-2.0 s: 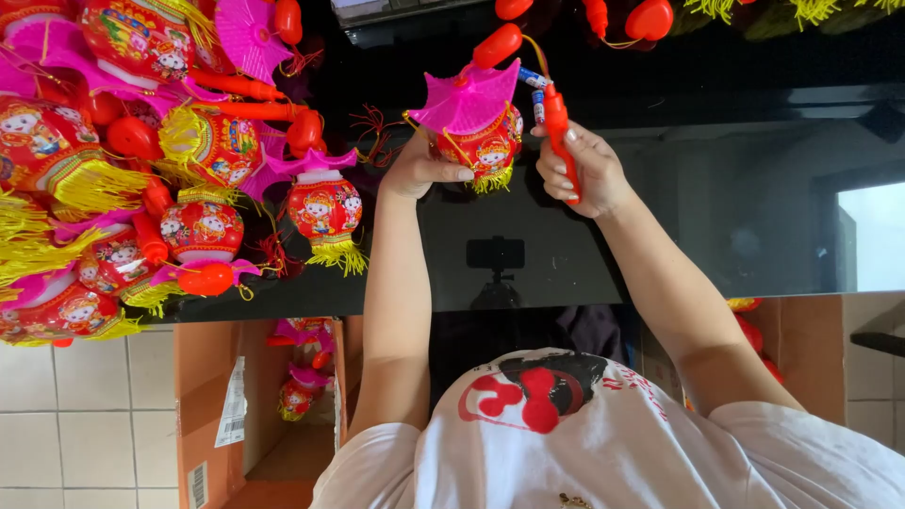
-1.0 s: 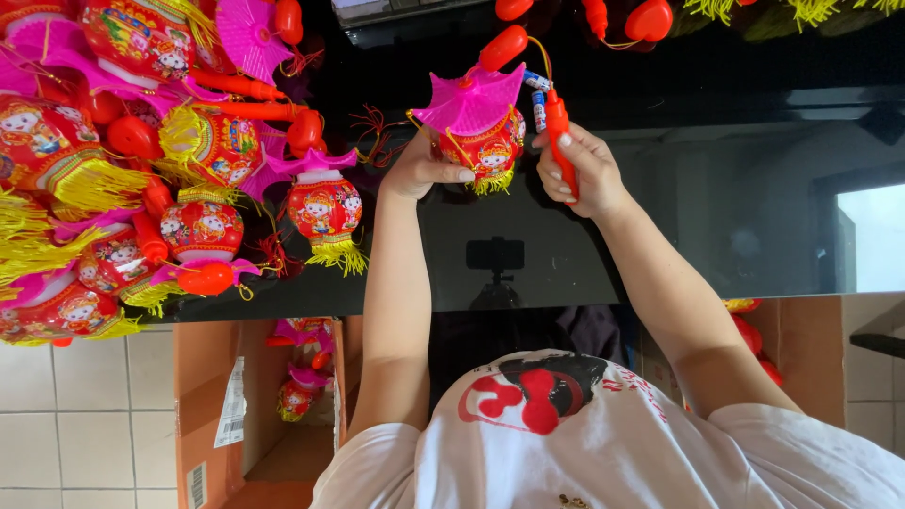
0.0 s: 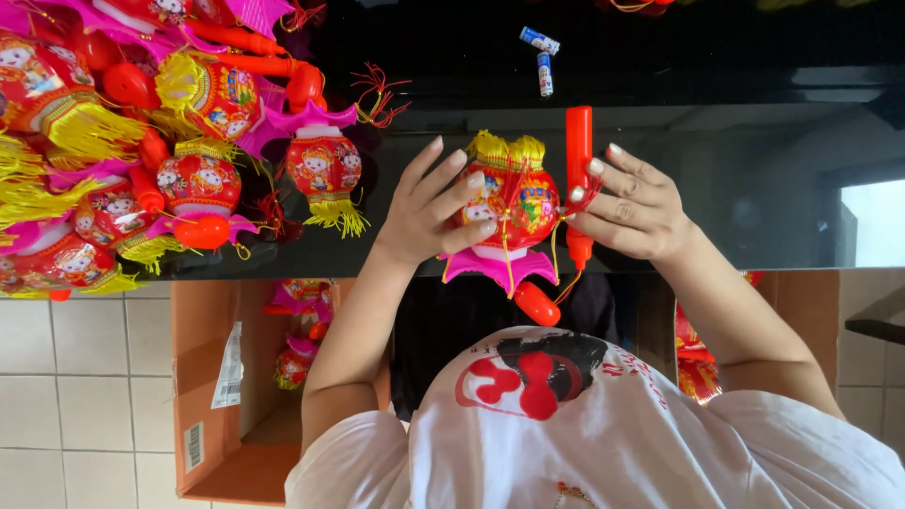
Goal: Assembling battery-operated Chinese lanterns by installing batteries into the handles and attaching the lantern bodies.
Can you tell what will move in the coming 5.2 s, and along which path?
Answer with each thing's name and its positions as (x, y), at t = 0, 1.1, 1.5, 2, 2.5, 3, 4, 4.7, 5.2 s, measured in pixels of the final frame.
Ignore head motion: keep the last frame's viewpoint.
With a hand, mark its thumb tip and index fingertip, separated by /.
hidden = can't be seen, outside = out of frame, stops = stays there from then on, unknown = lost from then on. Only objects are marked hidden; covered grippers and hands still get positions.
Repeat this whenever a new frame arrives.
red lantern with pink roof and yellow tassel: (509, 209) (446, 146) (397, 111) stops
red lantern handle tube: (578, 167) (584, 139) (575, 131) (584, 115) (573, 112) (569, 117) (567, 117) (566, 118) (584, 96)
left hand: (493, 213)/(507, 232) (459, 173)/(417, 144) (549, 188)/(535, 142) (572, 103)/(582, 72) (538, 83)/(544, 62) (530, 83)/(537, 70) (522, 82)/(528, 68) (517, 81)/(523, 67) (490, 65)/(499, 65)
right hand: (580, 239)/(567, 225) (589, 120)/(561, 106) (578, 142)/(569, 104) (593, 132)/(589, 110) (596, 128)/(576, 146) (592, 137)/(591, 145) (590, 141)/(589, 144) (575, 147)/(593, 110) (597, 125)/(613, 101)

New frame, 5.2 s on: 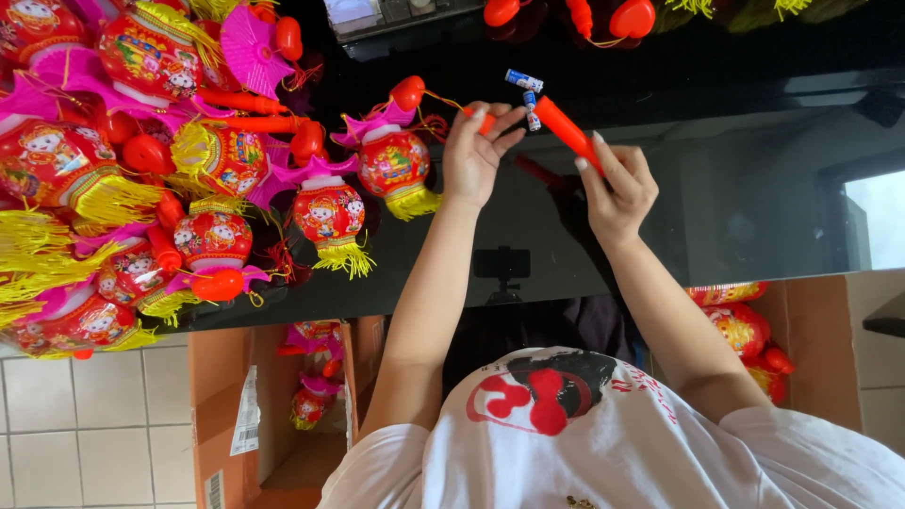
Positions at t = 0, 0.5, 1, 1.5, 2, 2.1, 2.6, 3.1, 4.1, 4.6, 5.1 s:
red lantern handle tube: (568, 133) (486, 136) (500, 138) (510, 137) (511, 139) (511, 138) (510, 136) (509, 135) (536, 144) (540, 168) (536, 170)
blue and white AA battery: (532, 110) (532, 110) (536, 90) (531, 103) hidden hidden hidden hidden hidden hidden hidden
blue and white AA battery: (523, 81) (523, 81) (523, 81) (523, 81) (523, 81) (535, 19) (532, 52) (547, 68) (556, 117) (520, 147) hidden
left hand: (479, 110)/(486, 109) (468, 102)/(473, 116) (494, 100)/(489, 117) (504, 104)/(499, 122) (508, 105)/(498, 122) (507, 105)/(499, 120) (508, 103)/(498, 119) (504, 99)/(497, 117) (506, 113)/(513, 111) (502, 127)/(505, 113) (516, 145)/(508, 117)
right hand: (584, 158)/(596, 136) (526, 140)/(532, 156) (535, 95)/(534, 70) (537, 107)/(547, 90) (531, 82)/(527, 77) (536, 58)/(540, 17) (539, 68)/(551, 19) (547, 78)/(551, 60) (544, 141)/(541, 113) (521, 172)/(534, 143) (532, 174)/(533, 152)

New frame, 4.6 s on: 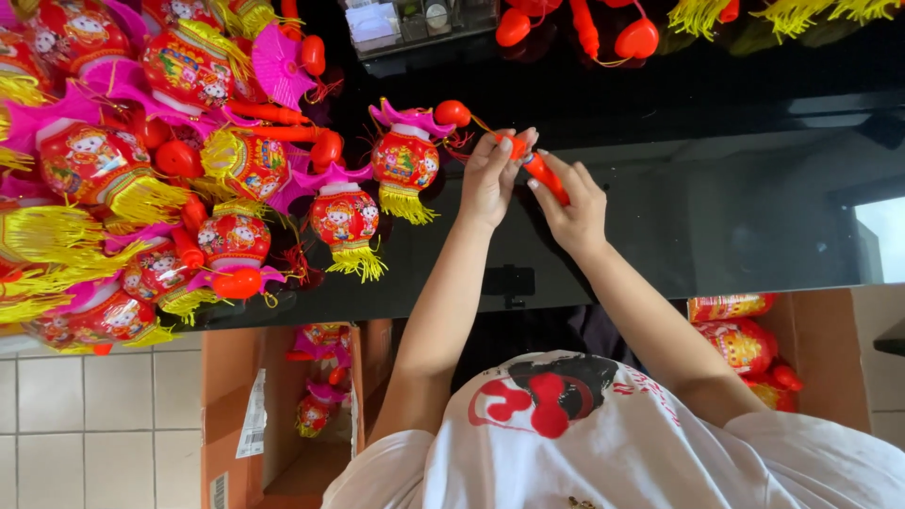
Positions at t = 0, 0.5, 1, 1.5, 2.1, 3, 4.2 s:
left hand: (512, 140)/(515, 128) (525, 158)/(518, 131) (527, 163)/(522, 140) (532, 167)/(528, 142) (532, 167)/(530, 139) (532, 172)/(529, 145) (536, 173)/(524, 154)
right hand: (529, 183)/(542, 156) (540, 185)/(541, 164) (539, 194)/(539, 168) (532, 193)/(548, 172) (534, 196)/(544, 172) (542, 188)/(533, 186) (524, 198)/(523, 190)

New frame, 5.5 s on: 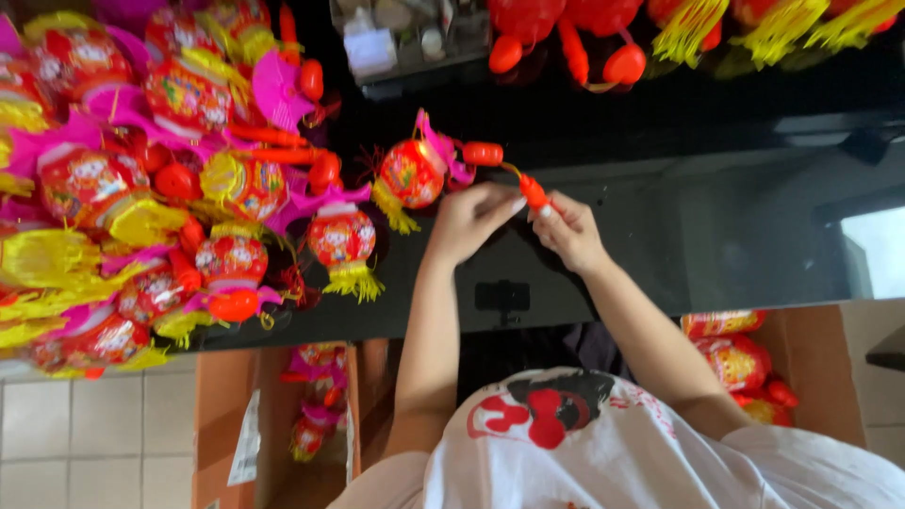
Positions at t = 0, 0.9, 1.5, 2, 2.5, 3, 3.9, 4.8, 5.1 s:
red lantern with pink roof and yellow tassel: (413, 173) (492, 187) (507, 189) (511, 192) (514, 195) (515, 196) (515, 196) (517, 222) (526, 236)
red lantern handle tube: (542, 204) (588, 180) (583, 177) (581, 178) (579, 180) (576, 179) (572, 176) (561, 188) (568, 191)
left hand: (524, 204)/(522, 193) (459, 167)/(485, 164) (466, 183)/(505, 175) (469, 186)/(506, 178) (477, 188)/(508, 179) (481, 190)/(509, 176) (482, 191)/(508, 174) (544, 260)/(533, 220) (531, 251)/(515, 205)
right hand: (544, 206)/(531, 218) (607, 178)/(570, 199) (603, 174)/(569, 196) (603, 174)/(568, 195) (601, 176)/(567, 198) (599, 175)/(563, 197) (594, 173)/(559, 193) (553, 202)/(549, 180) (573, 248)/(569, 220)

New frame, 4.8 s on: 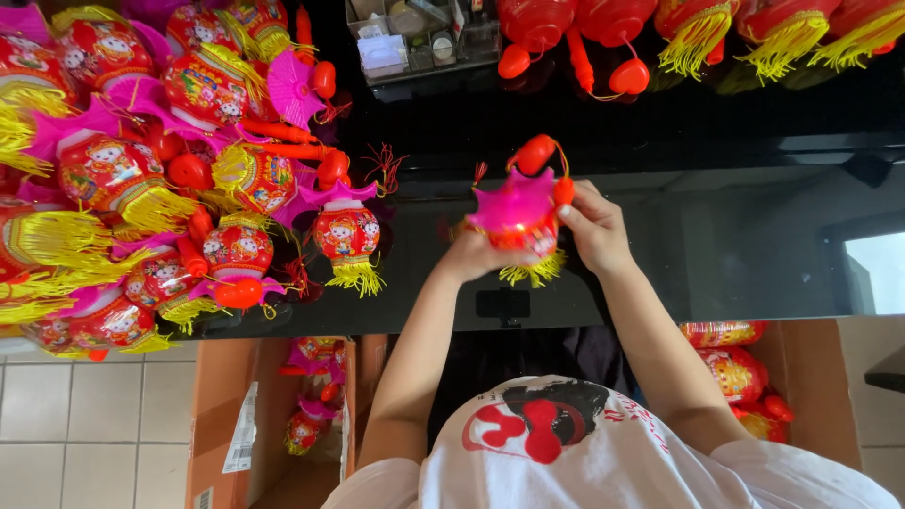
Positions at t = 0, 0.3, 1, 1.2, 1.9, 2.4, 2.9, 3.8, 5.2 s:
red lantern with pink roof and yellow tassel: (519, 226) (529, 239) (522, 266) (494, 266) (493, 247) (487, 226) (454, 191) (424, 194) (424, 194)
red lantern handle tube: (564, 195) (570, 197) (565, 245) (603, 287) (554, 253) (573, 223) (548, 200) (554, 193) (550, 190)
left hand: (544, 265)/(535, 224) (532, 255)/(517, 209) (510, 299)/(501, 251) (487, 324)/(498, 250) (456, 255)/(503, 237) (494, 242)/(475, 199) (465, 187)/(416, 175) (542, 181)/(549, 159) (512, 171)/(519, 151)
right hand: (556, 209)/(553, 188) (573, 253)/(570, 226) (580, 302)/(560, 289) (596, 306)/(581, 276) (577, 233)/(550, 221) (570, 217)/(560, 195) (534, 206)/(549, 172) (565, 205)/(558, 194) (566, 208)/(578, 193)

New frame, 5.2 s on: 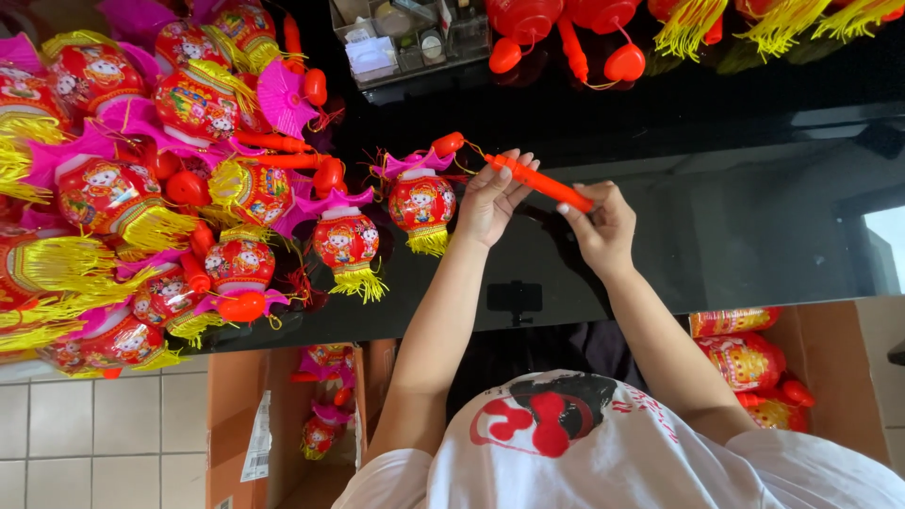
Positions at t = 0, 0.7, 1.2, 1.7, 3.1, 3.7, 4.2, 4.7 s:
red lantern handle tube: (549, 187) (545, 188) (549, 186) (549, 189) (504, 229) (574, 111) (515, 183) (511, 165)
left hand: (509, 170)/(515, 148) (507, 169)/(513, 148) (507, 168)/(514, 147) (505, 170)/(514, 150) (473, 151)/(494, 142) (494, 151)/(516, 151) (487, 150)/(510, 141) (469, 144)/(485, 133)
right hand: (566, 204)/(577, 188) (568, 203)/(562, 205) (573, 198)/(569, 196) (566, 203)/(566, 212) (502, 245)/(497, 227) (609, 82)/(604, 79) (497, 193)/(509, 166) (499, 174)/(506, 163)

